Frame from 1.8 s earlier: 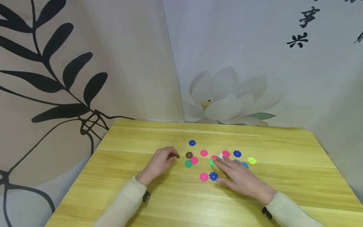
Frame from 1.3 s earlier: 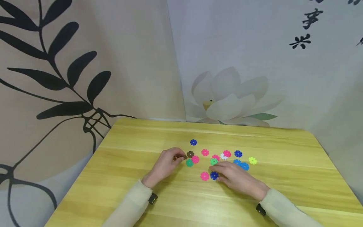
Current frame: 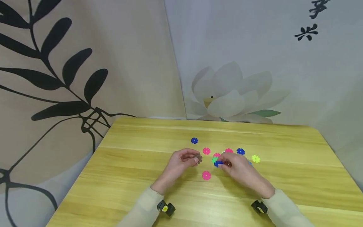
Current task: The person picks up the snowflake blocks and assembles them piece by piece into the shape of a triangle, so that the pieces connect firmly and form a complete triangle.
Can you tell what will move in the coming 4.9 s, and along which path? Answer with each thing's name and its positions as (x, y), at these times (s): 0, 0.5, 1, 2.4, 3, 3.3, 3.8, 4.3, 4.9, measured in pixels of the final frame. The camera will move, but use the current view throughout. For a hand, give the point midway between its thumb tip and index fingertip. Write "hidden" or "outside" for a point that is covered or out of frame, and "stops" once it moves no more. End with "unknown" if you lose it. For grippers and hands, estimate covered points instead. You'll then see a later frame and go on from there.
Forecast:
brown snowflake block: (199, 160) (205, 159) (206, 160) hidden (206, 162) (204, 163) (203, 165) (202, 165) (199, 164)
blue snowflake block: (218, 163) (217, 159) (215, 160) (213, 159) (214, 162) (213, 163) (211, 163) (210, 164) (208, 163)
left hand: (196, 157) (202, 157) (204, 158) (204, 160) (206, 163) (211, 163) (210, 164) (208, 164) (206, 164)
right hand: (215, 165) (213, 161) (210, 162) (213, 159) (214, 162) (213, 163) (219, 160) (234, 157) (238, 151)

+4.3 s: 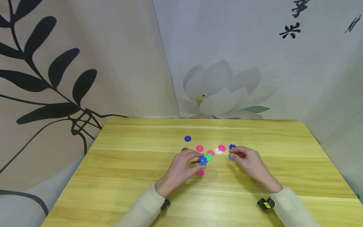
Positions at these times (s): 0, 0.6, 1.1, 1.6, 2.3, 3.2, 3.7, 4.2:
dark blue snowflake block: (232, 147) (232, 147) (232, 147) (232, 147) (233, 147) (228, 151) (222, 153) (217, 157)
right hand: (226, 153) (230, 147) (229, 146) (228, 147) (230, 148) (224, 151) (218, 154) (213, 158)

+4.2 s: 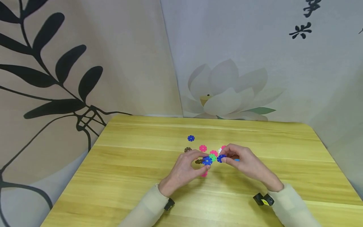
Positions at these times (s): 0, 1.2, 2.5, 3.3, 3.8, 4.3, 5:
brown snowflake block: (199, 161) (201, 162) (196, 158) (195, 159) (192, 158) (189, 158) hidden
blue snowflake block: (208, 161) (210, 162) (204, 158) (202, 159) (198, 159) (196, 159) (194, 159)
dark blue snowflake block: (221, 158) (215, 161) (211, 158) (209, 158) (206, 158) (203, 158) (202, 158)
right hand: (217, 158) (213, 162) (210, 159) (209, 159) (217, 158) (227, 154) (238, 156)

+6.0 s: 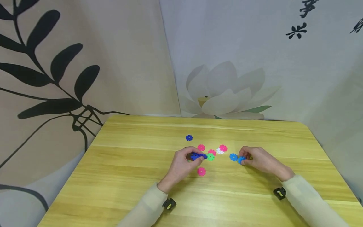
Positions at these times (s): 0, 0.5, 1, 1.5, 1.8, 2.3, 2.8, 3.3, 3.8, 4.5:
light blue snowflake block: (241, 160) (241, 155) (234, 153) (222, 154) (217, 156) (215, 154) (215, 154) (214, 154) (214, 157) (212, 157)
right hand: (237, 160) (236, 156) (229, 154) (219, 153) (215, 154) (213, 153) (212, 153) (212, 152) (211, 155) (211, 156)

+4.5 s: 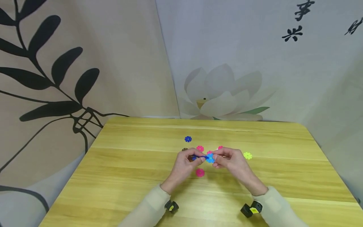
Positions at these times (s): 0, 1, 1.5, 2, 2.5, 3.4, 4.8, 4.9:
brown snowflake block: hidden hidden (188, 191) (191, 196) (187, 173) (197, 155) (198, 157) (195, 158)
blue snowflake block: (194, 158) (193, 159) (195, 189) (197, 195) (194, 177) (205, 155) (206, 157) (203, 157)
dark blue snowflake block: (204, 157) (205, 156) (206, 155) (211, 157) (212, 157) (216, 154) (212, 158) (210, 158)
light blue snowflake block: (210, 158) (212, 157) (212, 156) (217, 158) (219, 158) (223, 157) (218, 160) (216, 160)
left hand: (202, 158) (200, 155) (191, 157) (192, 195) (189, 179) (201, 156) (203, 158) (203, 158)
right hand: (209, 157) (211, 155) (211, 154) (216, 156) (218, 155) (219, 154) (212, 159) (212, 158)

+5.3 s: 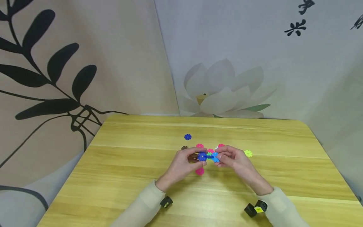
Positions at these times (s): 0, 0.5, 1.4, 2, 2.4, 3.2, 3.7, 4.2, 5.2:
blue snowflake block: (202, 156) (200, 161) (192, 160) stops
dark blue snowflake block: (209, 157) (206, 160) (200, 160) stops
light blue snowflake block: (216, 157) (213, 160) (207, 159) (204, 159) (204, 159) (204, 158) stops
pink snowflake block: (221, 146) (221, 146) (221, 146) (222, 148) (222, 147) (223, 147) (221, 149) (217, 153) (214, 156)
right hand: (213, 154) (210, 157) (216, 152) (219, 149) (219, 146) (220, 148) (219, 150) (215, 154) (210, 158)

